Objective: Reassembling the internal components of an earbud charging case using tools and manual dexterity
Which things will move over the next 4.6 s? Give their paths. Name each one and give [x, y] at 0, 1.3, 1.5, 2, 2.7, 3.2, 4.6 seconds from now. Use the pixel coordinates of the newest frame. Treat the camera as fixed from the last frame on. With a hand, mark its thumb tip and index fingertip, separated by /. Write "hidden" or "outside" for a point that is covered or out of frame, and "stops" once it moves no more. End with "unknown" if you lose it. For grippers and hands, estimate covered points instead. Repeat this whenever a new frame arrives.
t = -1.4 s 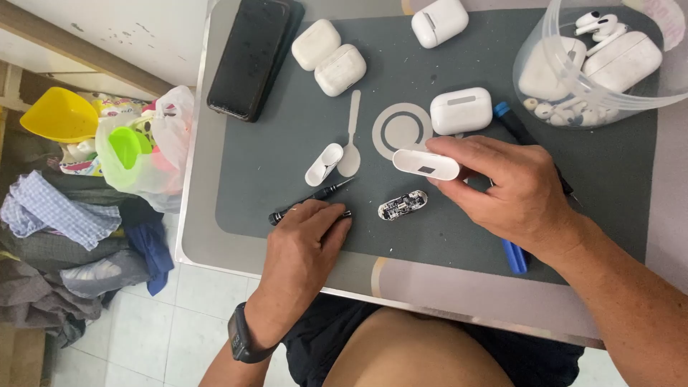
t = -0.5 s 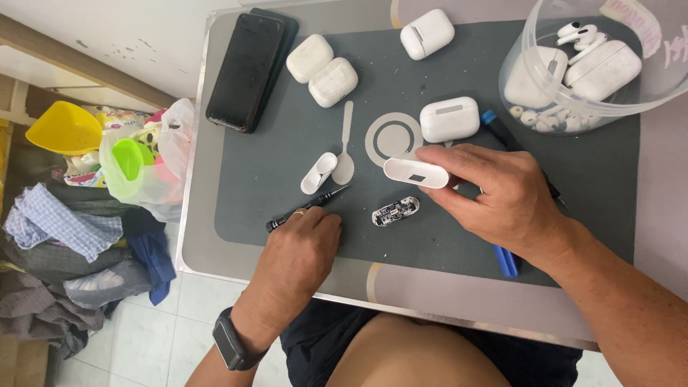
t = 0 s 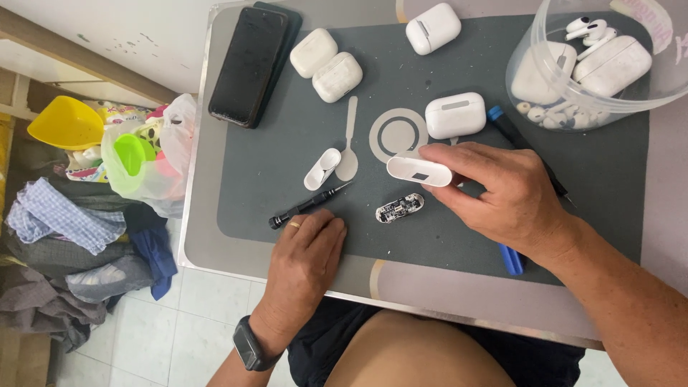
white earbud case outer shell: [419, 171] [411, 207] [416, 204] [369, 220] [378, 251] [379, 251] [369, 252]
black screwdriver with blue cap: [516, 140] [516, 140] [516, 140] [516, 140] [516, 140] [582, 158] [424, 264]
left hand: [340, 227]/[342, 225] [402, 221]/[403, 216] [406, 216]/[404, 198] [350, 237]/[351, 214] [366, 264]/[365, 252] [367, 261]/[366, 251] [360, 262]/[360, 250]
right hand: [427, 171]/[424, 154] [413, 210]/[409, 186] [412, 212]/[411, 182] [466, 200]/[471, 169] [546, 205]/[558, 191] [582, 186]/[616, 152] [417, 256]/[434, 249]

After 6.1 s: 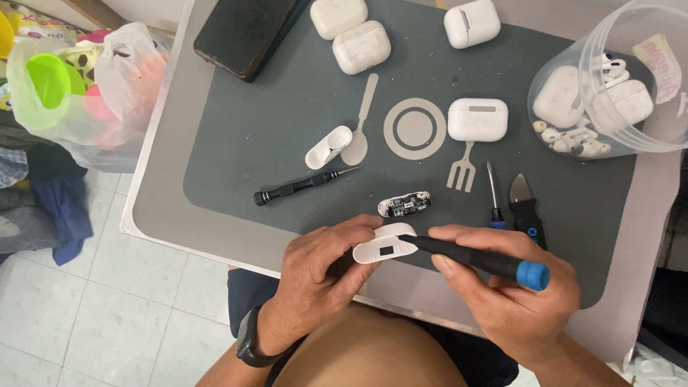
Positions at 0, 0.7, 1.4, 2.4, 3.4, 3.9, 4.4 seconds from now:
black screwdriver with blue cap: [475, 258] [471, 259] [463, 263] [458, 266] [468, 265] [473, 270] [487, 288]
right hand: [440, 253]/[461, 245] [438, 251]/[457, 247] [428, 258]/[449, 246] [423, 259]/[448, 248] [431, 257]/[454, 247] [430, 260]/[457, 251] [442, 273]/[472, 265]

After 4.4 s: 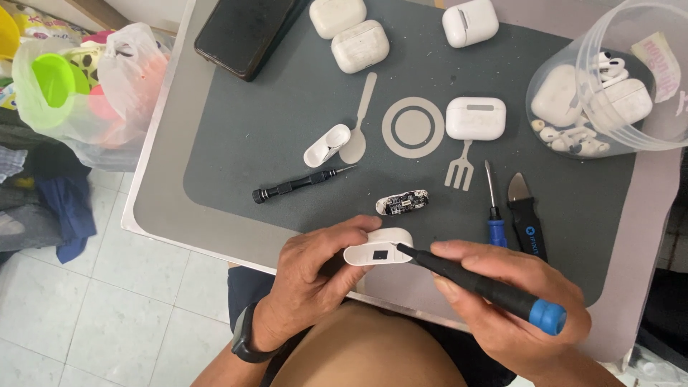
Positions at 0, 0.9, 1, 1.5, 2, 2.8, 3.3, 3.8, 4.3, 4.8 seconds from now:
black screwdriver with blue cap: [482, 285] [464, 264] [465, 265] [470, 268] [464, 266] [517, 283] [532, 281] [520, 280] [480, 273] [460, 267]
left hand: [368, 260]/[365, 240] [375, 256]/[368, 239] [375, 256]/[368, 239] [376, 256]/[367, 239] [376, 256]/[367, 236] [371, 257]/[366, 229] [372, 260]/[369, 238] [375, 254]/[369, 232] [372, 249]/[371, 227] [374, 253]/[374, 228]
right hand: [438, 271]/[467, 263] [432, 253]/[453, 246] [433, 254]/[454, 246] [435, 258]/[459, 247] [430, 258]/[452, 245] [476, 281]/[505, 258] [493, 278]/[514, 313] [480, 272]/[502, 261] [449, 272]/[466, 256] [430, 261]/[446, 249]

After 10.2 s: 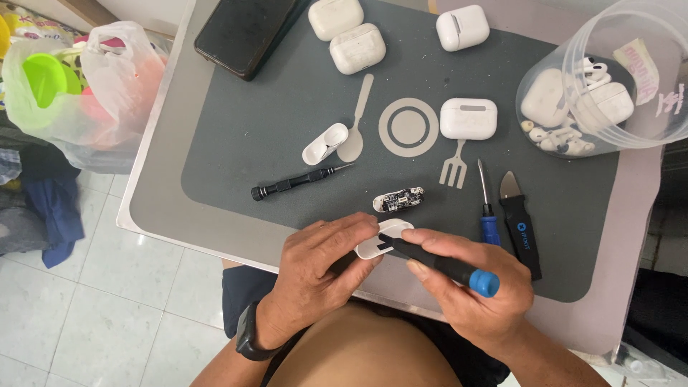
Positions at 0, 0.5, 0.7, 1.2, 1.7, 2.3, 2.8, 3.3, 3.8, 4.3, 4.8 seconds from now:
white earbud case outer shell: [383, 238] [383, 237] [384, 238] [385, 239] [381, 240] [381, 237] [384, 233] [383, 240] [387, 250] [387, 251] [410, 272]
black screwdriver with blue cap: [439, 262] [452, 259] [456, 256] [452, 257] [461, 264] [487, 348] [522, 296] [548, 257] [568, 227] [539, 208] [539, 208]
left hand: [377, 251]/[376, 229] [379, 251]/[375, 226] [377, 252]/[376, 228] [378, 252]/[376, 230] [373, 252]/[367, 234] [374, 248]/[368, 233] [377, 243]/[371, 228] [376, 249]/[367, 233] [375, 258]/[373, 240] [378, 261]/[373, 240] [408, 271]/[395, 258]
right hand: [410, 259]/[427, 242] [427, 259]/[437, 241] [430, 252]/[442, 241] [426, 254]/[440, 241] [425, 262]/[450, 245] [468, 367]/[463, 335] unknown

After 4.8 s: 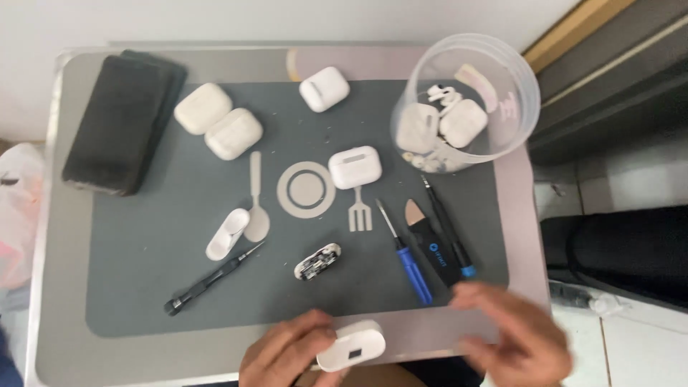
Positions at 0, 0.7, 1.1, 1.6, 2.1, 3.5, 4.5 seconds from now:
white earbud case outer shell: [350, 345] [408, 360] [408, 357] [397, 356] [401, 351] [401, 347] [379, 319]
charging case circuit board assembly: [317, 261] [317, 261] [325, 262] [326, 262] [328, 256] [334, 261] [335, 263]
left hand: [349, 344]/[333, 336] [313, 328]/[326, 325] [324, 276]/[312, 254] [320, 272]/[314, 258] [319, 271]/[317, 252] [323, 273]/[325, 263] [362, 330]/[372, 309]
right hand: [453, 335]/[473, 288] [425, 368]/[402, 345] [423, 376]/[393, 338] [403, 370]/[397, 334] [399, 367]/[400, 329] [403, 362]/[404, 327] [396, 333]/[407, 295]

